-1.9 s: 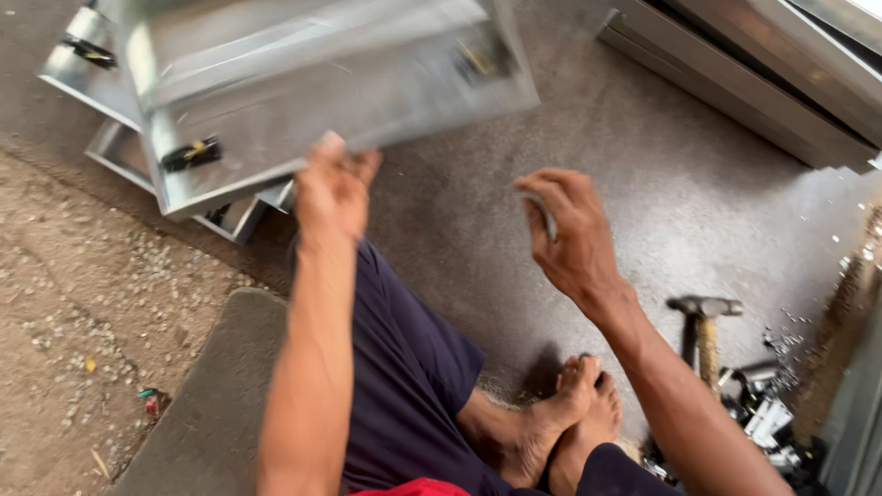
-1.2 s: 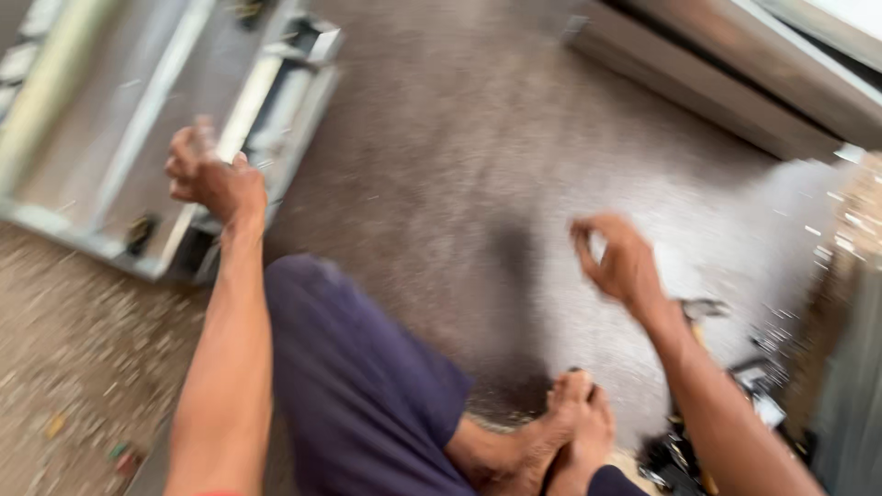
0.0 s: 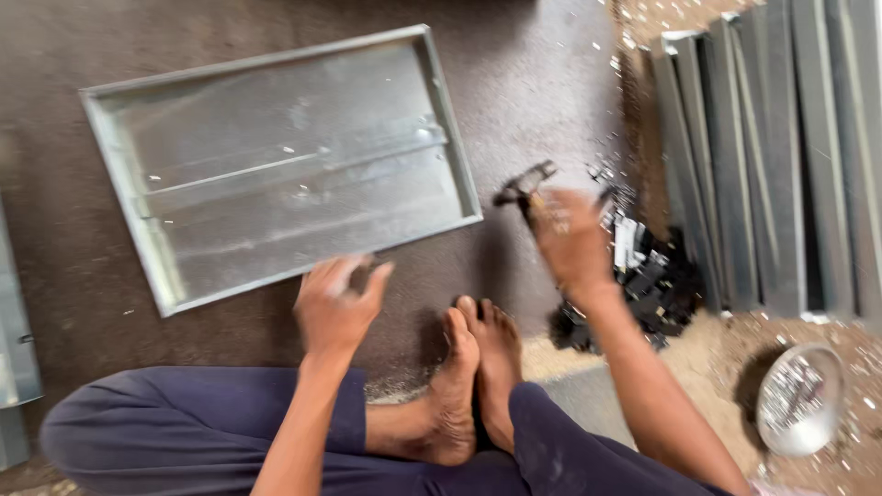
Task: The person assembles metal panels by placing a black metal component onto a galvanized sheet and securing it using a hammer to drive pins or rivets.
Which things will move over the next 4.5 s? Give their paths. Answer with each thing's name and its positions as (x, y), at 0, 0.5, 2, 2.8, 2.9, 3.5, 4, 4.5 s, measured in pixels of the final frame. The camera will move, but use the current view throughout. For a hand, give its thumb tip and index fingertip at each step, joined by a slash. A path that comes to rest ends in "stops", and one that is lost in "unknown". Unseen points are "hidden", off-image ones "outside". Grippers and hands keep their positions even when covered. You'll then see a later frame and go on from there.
wooden-handled ball-peen hammer: (544, 220) (544, 220) (544, 220) (544, 220) (544, 220) (550, 232) (524, 217) (498, 195)
black latch with brass bolt: hidden (638, 256) (450, 119) (456, 112) (458, 112) (469, 116) (464, 130) (458, 130)
left hand: (380, 271)/(365, 270) (462, 270)/(451, 270) (424, 166)/(426, 147) (432, 157)/(428, 141) (434, 158)/(429, 142) (447, 156)/(444, 139) (448, 160)/(440, 154) (446, 158)/(438, 154)
right hand: (548, 230)/(543, 202) (599, 257)/(609, 248) (476, 165)/(474, 159) (454, 169)/(469, 169) (457, 168)/(469, 173) (555, 248)/(581, 227) (537, 259)/(539, 275) (512, 229)/(520, 245)

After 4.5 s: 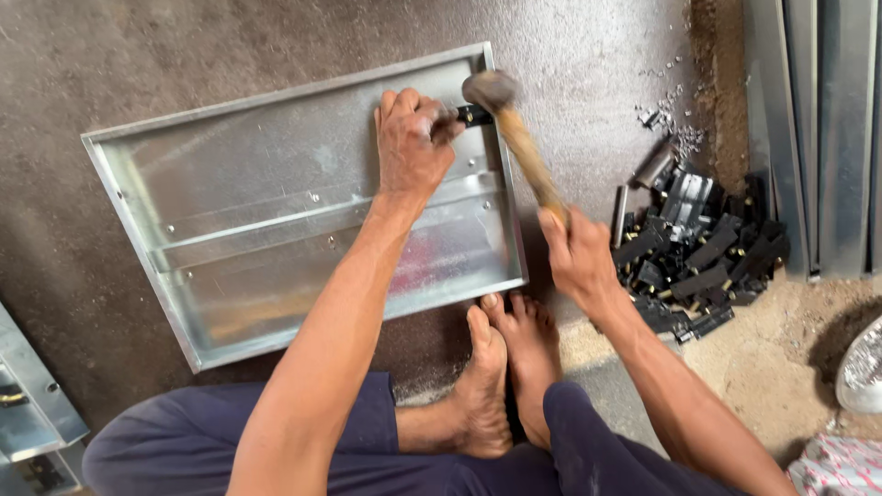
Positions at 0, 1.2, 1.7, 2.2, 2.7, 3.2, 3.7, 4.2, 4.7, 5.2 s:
wooden-handled ball-peen hammer: (528, 158) (728, 166) (608, 204) outside (604, 145) (762, 200) (607, 190) (696, 108) (552, 147) (662, 243)
black latch with brass bolt: (469, 116) (487, 110) stops
thin steel punch: (620, 214) (620, 214) (475, 61) (490, 80) (462, 72) (538, 154) (600, 220) stops
thick dark steel cylinder: (655, 161) (655, 161) (655, 161) (655, 161) (655, 161) (574, 122) (474, 73) (492, 78) (483, 75) (567, 180)
left hand: (459, 125)/(448, 122) (605, 192)/(610, 198) (485, 73)/(487, 56) (481, 94)/(488, 69) (480, 75)/(480, 59) (668, 165)/(654, 145) (467, 85)/(479, 54) (465, 89)/(490, 59) (471, 85)/(481, 59) (469, 130)/(457, 102)
right hand: (547, 212)/(558, 222) (710, 230)/(690, 259) (619, 260)/(617, 282) (708, 240)/(672, 247) (624, 216)/(623, 242) (734, 273)/(711, 295) (617, 245)/(611, 275) (622, 216)/(603, 229) (592, 205)/(588, 230) (700, 241)/(720, 249)

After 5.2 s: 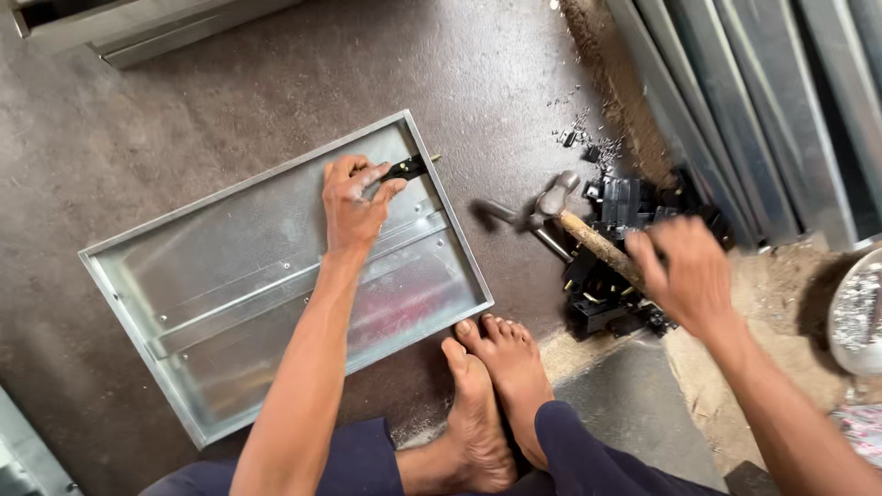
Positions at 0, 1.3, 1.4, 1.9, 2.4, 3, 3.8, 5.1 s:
galvanized panel with center rib: (294, 280) (267, 275) (233, 266) (306, 255) stops
wooden-handled ball-peen hammer: (599, 245) (589, 239) (588, 238) (588, 238) (588, 238) (476, 209) (464, 192) (450, 203)
black latch with brass bolt: (404, 169) (380, 159) (371, 142) (383, 146) stops
left hand: (405, 185)/(389, 164) (361, 340)/(350, 342) (313, 289)/(300, 291) (414, 325)/(397, 335) (365, 225)/(343, 212) (388, 150)/(339, 94) (389, 145)/(346, 101) (389, 147)/(338, 79)
right hand: (632, 236)/(653, 240) (533, 180)/(513, 173) (458, 184)/(436, 178) (552, 226)/(572, 192) (622, 272)/(644, 260) (508, 255)/(528, 271) (490, 250)/(507, 263) (486, 247)/(501, 274)

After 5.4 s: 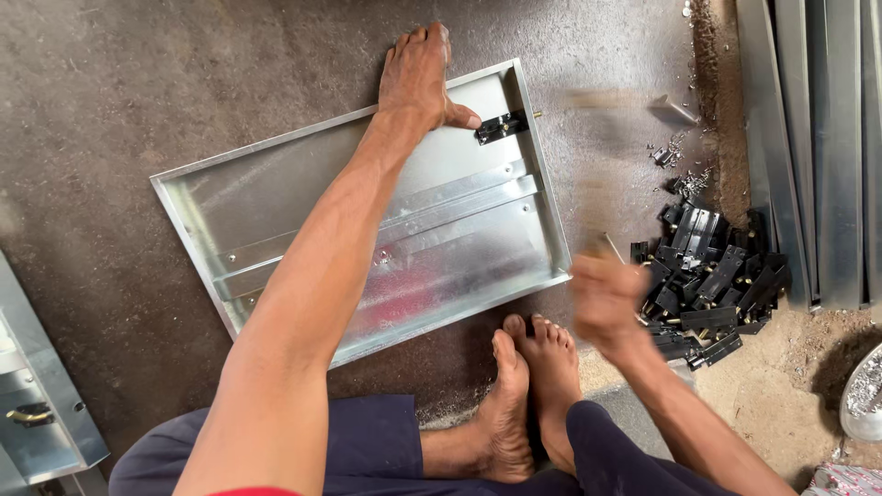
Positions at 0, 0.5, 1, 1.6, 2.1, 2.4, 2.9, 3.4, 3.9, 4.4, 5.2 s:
galvanized panel with center rib: (372, 223) (372, 223) (372, 223) (386, 96) (322, 220) stops
wooden-handled ball-peen hammer: (599, 193) (540, 225) (635, 204) (630, 223) stops
black latch with brass bolt: hidden hidden hidden hidden hidden (701, 239) (416, 221) (436, 212) (446, 201) (446, 205) (468, 189)
left hand: (473, 128)/(440, 46) (478, 130)/(446, 49) (488, 148)/(447, 102) outside (422, 301)/(398, 284) (452, 269)/(429, 257) (420, 239)/(412, 205) (430, 219)/(434, 207) (434, 207)/(440, 199) (440, 219)/(438, 202) (458, 203)/(455, 189)
right hand: (577, 254)/(582, 284) (561, 272)/(569, 282) (650, 256)/(671, 256) (493, 270)/(521, 203) (627, 224)/(646, 203) (684, 233)/(700, 228) (658, 159)/(671, 147) (668, 140)/(671, 144) (485, 217)/(484, 207) (499, 194)/(492, 183) (493, 199)/(506, 204)

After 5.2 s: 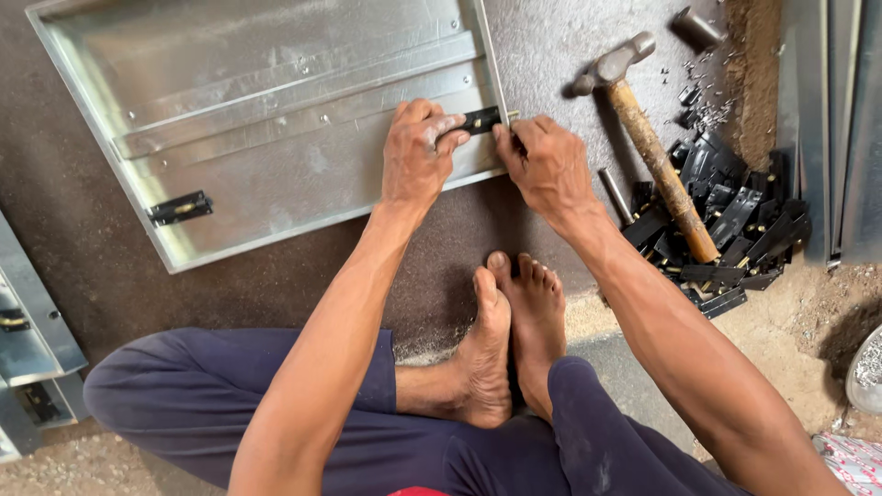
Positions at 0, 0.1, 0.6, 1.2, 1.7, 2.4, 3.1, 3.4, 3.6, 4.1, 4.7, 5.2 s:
wooden-handled ball-peen hammer: (653, 154) (653, 154) (635, 141) (531, 158) (738, 184) outside (667, 225) (651, 258) (670, 257) (603, 224) (565, 187) (576, 204)
thin steel punch: (616, 196) (616, 196) (616, 196) (616, 196) (620, 218) (493, 107) (527, 100) (582, 251) stops
thick dark steel cylinder: (697, 30) (697, 30) (697, 30) (697, 30) (697, 30) (697, 30) (697, 30) (727, 40) outside (488, 105) stops
left hand: (464, 137)/(461, 120) (468, 137)/(462, 122) (475, 143)/(459, 128) (475, 131)/(465, 121) (602, 190)/(626, 185) (479, 126)/(498, 98) (530, 123)/(529, 112) (701, 46)/(748, 9) (706, 17)/outside (487, 116)/(503, 91) (465, 115)/(492, 91) (477, 123)/(498, 98)
right hand: (500, 132)/(516, 139) (535, 141)/(553, 135) (638, 212)/(645, 233) (553, 207)/(568, 234) (707, 255)/(686, 283) (745, 281)/(695, 281) (669, 284)/(666, 310) (656, 310)/(647, 335) (669, 310)/(661, 341) (622, 280)/(627, 304) (585, 254)/(585, 275) (599, 266)/(599, 275)

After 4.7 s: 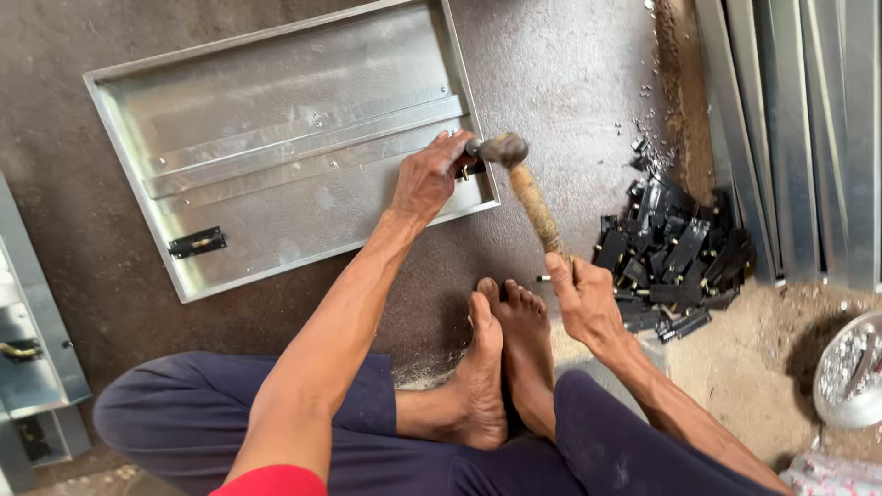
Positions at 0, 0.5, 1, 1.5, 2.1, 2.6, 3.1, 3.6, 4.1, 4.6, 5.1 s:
galvanized panel with center rib: (296, 142) (296, 142) (296, 142) (296, 142) (306, 125) (300, 132) stops
wooden-handled ball-peen hammer: (535, 207) (546, 219) (638, 260) (638, 260) (638, 260) (613, 237) (513, 193) (527, 183) (532, 167) (672, 153) (685, 185)
black latch with brass bolt: (197, 242) (197, 242) (197, 242) (197, 242) (144, 224) (230, 238) stops
black latch with brass bolt: (469, 169) (469, 169) (469, 169) (469, 169) (478, 77) (463, 127) stops
thick dark steel cylinder: (470, 149) (466, 146) (596, 302) (596, 302) (596, 302) (596, 302) hidden hidden hidden hidden hidden
left hand: (447, 155)/(468, 134) (458, 158)/(473, 138) (489, 176)/(470, 163) (476, 229)/(450, 174) (446, 155)/(419, 146) (447, 202)/(434, 192) (449, 200)/(441, 191) (453, 203)/(445, 190) (453, 122)/(427, 111) (460, 131)/(435, 102) (459, 126)/(433, 117)
right hand: (558, 262)/(561, 284) (570, 270)/(573, 283) (641, 201)/(644, 193) (599, 189)/(603, 186) (490, 169)/(495, 128) (630, 272)/(657, 265) (542, 250)/(547, 267) (550, 243)/(556, 269) (559, 244)/(557, 271) (593, 237)/(579, 243) (591, 228)/(568, 239)

